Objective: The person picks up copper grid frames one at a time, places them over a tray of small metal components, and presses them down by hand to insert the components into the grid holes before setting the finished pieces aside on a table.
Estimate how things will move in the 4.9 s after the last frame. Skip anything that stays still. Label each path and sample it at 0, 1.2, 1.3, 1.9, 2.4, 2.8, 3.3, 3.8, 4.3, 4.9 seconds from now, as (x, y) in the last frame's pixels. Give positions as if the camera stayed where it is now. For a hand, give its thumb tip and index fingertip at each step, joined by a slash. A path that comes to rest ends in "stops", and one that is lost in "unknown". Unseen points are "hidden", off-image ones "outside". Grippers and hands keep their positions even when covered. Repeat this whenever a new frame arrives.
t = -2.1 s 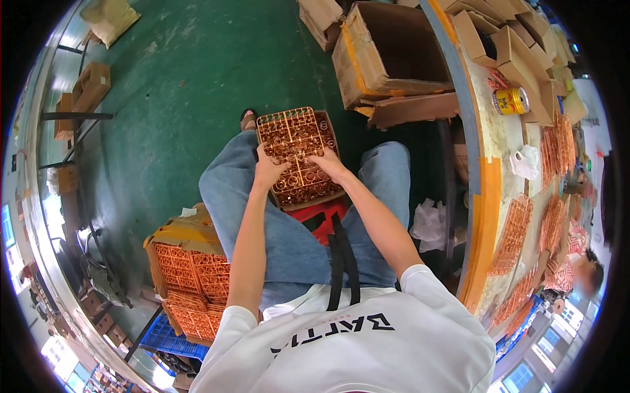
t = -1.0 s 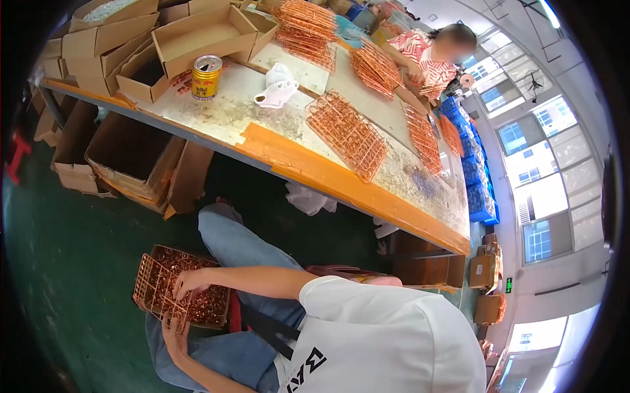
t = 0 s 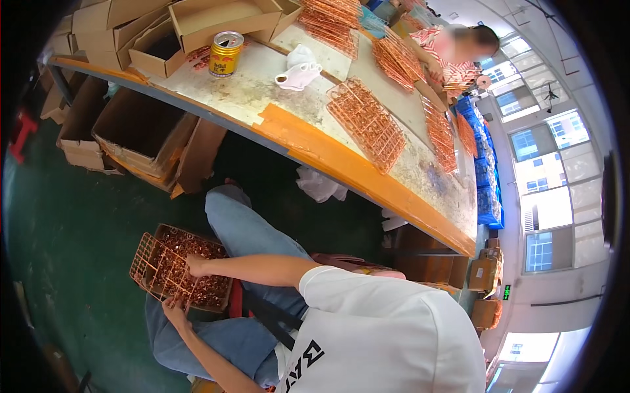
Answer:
copper grid frame: (163, 270) (446, 129) (446, 129) hidden hidden hidden hidden hidden hidden hidden
copper grid frame: (366, 125) (366, 125) (368, 125) (309, 195) (175, 290) (177, 276) (175, 285) (178, 282) (191, 284) (199, 289)
left hand: (177, 299)/(172, 296) (278, 266)/(278, 260) (305, 241)/(303, 235) (293, 226)/(270, 210) (180, 303)/(164, 307) (183, 292)/(175, 291) (171, 293)/(165, 289) (177, 290)/(174, 291) (177, 290)/(180, 290) (175, 305)/(173, 303)
right hand: (188, 280)/(186, 274) (407, 130)/(417, 119) (381, 132)/(392, 118) (350, 211)/(329, 192) (185, 286)/(180, 280) (192, 269)/(189, 271) (179, 268)/(175, 268) (182, 274)/(181, 272) (195, 266)/(192, 269) (181, 286)/(176, 275)

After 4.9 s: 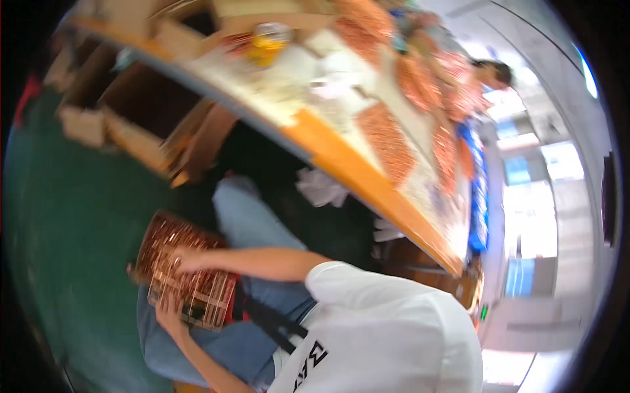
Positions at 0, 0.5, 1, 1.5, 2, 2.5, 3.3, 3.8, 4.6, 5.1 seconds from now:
copper grid frame: (192, 287) (189, 284) (195, 286) (195, 291) (198, 291) (197, 294) (198, 293) (195, 298) (408, 157) (453, 155)
left hand: (167, 302)/(165, 299) (164, 292)/(159, 289) (171, 292)/(166, 285) (166, 294)/(171, 286) (168, 281)/(166, 282) (167, 283)/(157, 288) (164, 292)/(159, 287) (167, 293)/(160, 291) (394, 186)/(374, 169) (387, 198)/(389, 176)
right hand: (174, 283)/(169, 271) (173, 280)/(174, 278) (183, 262)/(178, 258) (176, 263)/(175, 262) (173, 267)/(172, 262) (180, 270)/(178, 268) (172, 273)/(171, 258) (169, 277)/(168, 273) (434, 159)/(420, 156) (415, 164)/(419, 161)

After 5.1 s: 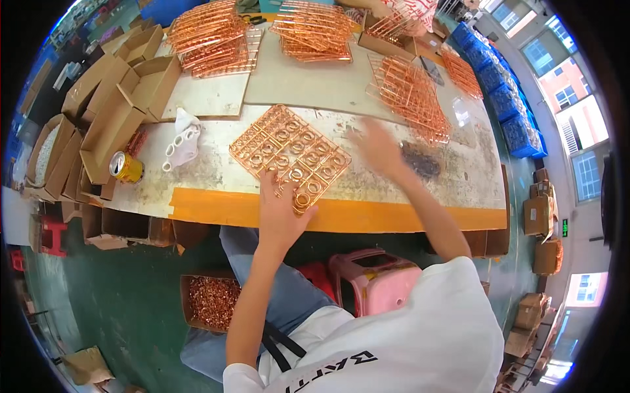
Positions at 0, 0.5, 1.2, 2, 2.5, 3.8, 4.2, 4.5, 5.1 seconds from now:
copper grid frame: (290, 157) (201, 221) (182, 318) (190, 319) (194, 316) (207, 321) (208, 329) (210, 313) (208, 315)
left hand: (312, 209)/(297, 185) (231, 295)/(186, 269) (202, 332)/(195, 335) (202, 332)/(200, 332) (202, 327)/(198, 328) (205, 335)/(204, 336) (203, 333)/(199, 334) (206, 325)/(204, 322) (200, 327)/(198, 323)
right hand: (354, 136)/(364, 126) (257, 277)/(239, 241) (197, 321)/(196, 318) (199, 316)/(195, 312) (201, 309)/(204, 304) (204, 327)/(204, 321) (202, 323)/(199, 310) (207, 309)/(204, 302) (204, 306)/(206, 303)

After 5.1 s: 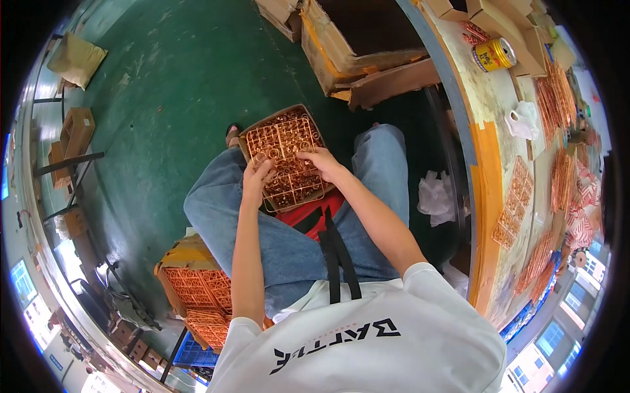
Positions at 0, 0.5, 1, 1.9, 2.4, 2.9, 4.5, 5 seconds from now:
copper grid frame: (283, 162) (275, 169) (281, 168) (288, 178) (275, 175) (545, 198) hidden hidden
copper grid frame: (514, 202) (514, 202) (514, 202) (514, 202) (514, 202) (514, 202) (263, 151) (269, 145)
left hand: (266, 162)/(263, 155) (256, 162)/(253, 158) (259, 163)/(255, 162) (261, 163)/(262, 161) (243, 161)/(248, 158) (490, 186)/(483, 163) (265, 180)/(250, 167) (260, 166)/(257, 161)
right hand: (297, 154)/(299, 154) (294, 164)/(289, 153) (294, 159)/(291, 155) (291, 165)/(291, 160) (282, 161)/(285, 146) (520, 247)/(518, 237) (285, 167)/(287, 155) (293, 161)/(287, 145)

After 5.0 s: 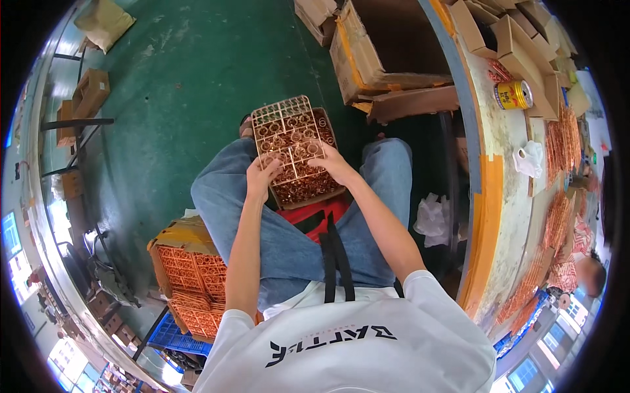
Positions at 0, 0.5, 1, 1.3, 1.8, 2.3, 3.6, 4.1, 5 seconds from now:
copper grid frame: (288, 140) (295, 145) (296, 149) (292, 152) (295, 163) (298, 168) (300, 175) (299, 174) (291, 168)
left hand: (276, 160)/(273, 155) (283, 164)/(278, 156) (280, 161)/(276, 151) (276, 163)/(274, 156) (279, 165)/(274, 160) (290, 168)/(284, 162) (279, 163)/(280, 158) (288, 166)/(281, 160) (262, 158)/(266, 153)
right hand: (308, 161)/(305, 144) (308, 157)/(313, 151) (317, 164)/(311, 160) (309, 161)/(307, 149) (306, 164)/(306, 160) (311, 160)/(315, 162) (318, 160)/(312, 151) (310, 159)/(313, 157) (295, 156)/(294, 141)

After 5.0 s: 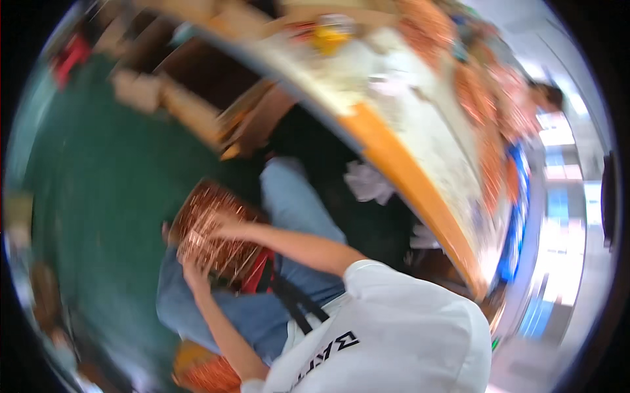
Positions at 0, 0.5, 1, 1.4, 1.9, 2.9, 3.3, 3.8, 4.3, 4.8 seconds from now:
copper grid frame: (217, 246) (306, 193) (512, 184) hidden hidden hidden hidden hidden hidden hidden
stack of copper grid frames: hidden hidden hidden (410, 343) (379, 343) (497, 274) (444, 156) stops
copper grid frame: hidden hidden hidden hidden hidden hidden (442, 153) (407, 172) (204, 246) (209, 229)
left hand: (192, 254)/(193, 246) (254, 199)/(257, 191) (486, 139)/(482, 130) (455, 256)/(468, 249) (455, 256)/(469, 249) (478, 266)/(469, 247) (434, 177)/(430, 150) (390, 217)/(379, 188) (207, 263)/(194, 256) (198, 246)/(189, 237)
right hand: (212, 236)/(203, 223) (364, 182)/(347, 182) (517, 187)/(516, 186) (420, 346)/(420, 345) (365, 354)/(367, 350) (496, 298)/(497, 292) (455, 177)/(467, 174) (428, 208)/(425, 192) (222, 240)/(220, 234) (225, 226)/(218, 216)

